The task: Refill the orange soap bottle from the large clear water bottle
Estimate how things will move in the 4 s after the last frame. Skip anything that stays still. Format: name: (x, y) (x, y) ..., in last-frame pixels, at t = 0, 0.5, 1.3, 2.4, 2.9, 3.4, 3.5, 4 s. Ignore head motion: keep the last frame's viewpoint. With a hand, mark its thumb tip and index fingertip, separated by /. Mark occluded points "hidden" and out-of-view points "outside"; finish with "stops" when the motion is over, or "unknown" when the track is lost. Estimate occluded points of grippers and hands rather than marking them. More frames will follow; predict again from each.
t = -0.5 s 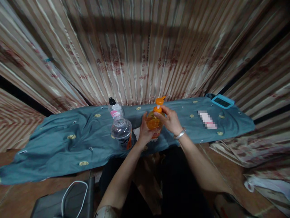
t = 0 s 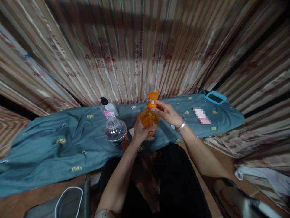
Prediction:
right hand: (147, 109)/(146, 106) (145, 112)/(144, 109) (146, 109)/(145, 106) (180, 117)/(182, 114) (193, 116)/(193, 114) unknown

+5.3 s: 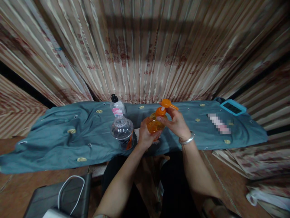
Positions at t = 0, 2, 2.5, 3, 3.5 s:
orange soap bottle: (155, 124) (159, 124) (162, 124) (161, 124) (159, 124)
orange pump head with tube: (164, 108) (235, 69) (218, 121) (213, 134) (188, 126)
right hand: (155, 116)/(156, 108) (211, 81)/(212, 73) unknown

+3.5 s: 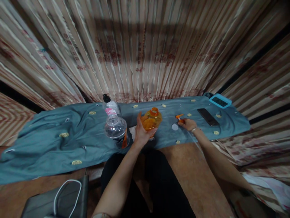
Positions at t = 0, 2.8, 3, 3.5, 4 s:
orange soap bottle: (151, 121) (151, 123) (151, 123) (148, 119) (145, 120)
large clear water bottle: (117, 130) (163, 157) (176, 158) (180, 141) (174, 135)
right hand: (179, 123)/(180, 120) (174, 159)/(158, 164) (187, 162)/(171, 161) (193, 151)/(180, 146) (189, 145)/(179, 141)

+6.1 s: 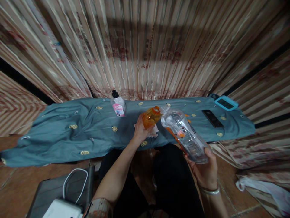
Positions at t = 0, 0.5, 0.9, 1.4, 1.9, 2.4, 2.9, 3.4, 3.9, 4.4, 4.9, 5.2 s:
large clear water bottle: (185, 136) (189, 137) (191, 137) (192, 137) (193, 138) (194, 138) (193, 138) (192, 140) stops
right hand: (204, 147)/(197, 140) (210, 158)/(205, 144) (208, 161)/(209, 147) (209, 161)/(206, 145) (209, 157)/(211, 143) (210, 157)/(211, 143) (208, 158)/(209, 142) (206, 162)/(208, 145) (206, 164)/(209, 145) (205, 163)/(207, 144) stops

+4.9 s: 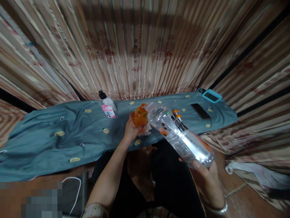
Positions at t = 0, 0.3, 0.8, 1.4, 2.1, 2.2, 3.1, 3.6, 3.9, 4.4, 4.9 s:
right hand: (190, 155)/(193, 136) (191, 156)/(194, 136) (190, 155)/(195, 137) (188, 154)/(193, 136) (185, 155)/(192, 137) (185, 156)/(192, 138) (192, 161)/(193, 143) (190, 162)/(193, 143) stops

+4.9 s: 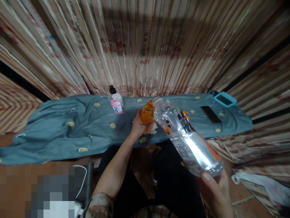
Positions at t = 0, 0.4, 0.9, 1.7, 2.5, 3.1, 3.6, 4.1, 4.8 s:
right hand: (199, 165)/(204, 145) (195, 168)/(204, 146) (192, 170)/(203, 147) (195, 169)/(204, 149) (195, 168)/(205, 147) (195, 168)/(205, 146) (195, 169)/(205, 148) (195, 168)/(205, 147) (194, 166)/(200, 147)

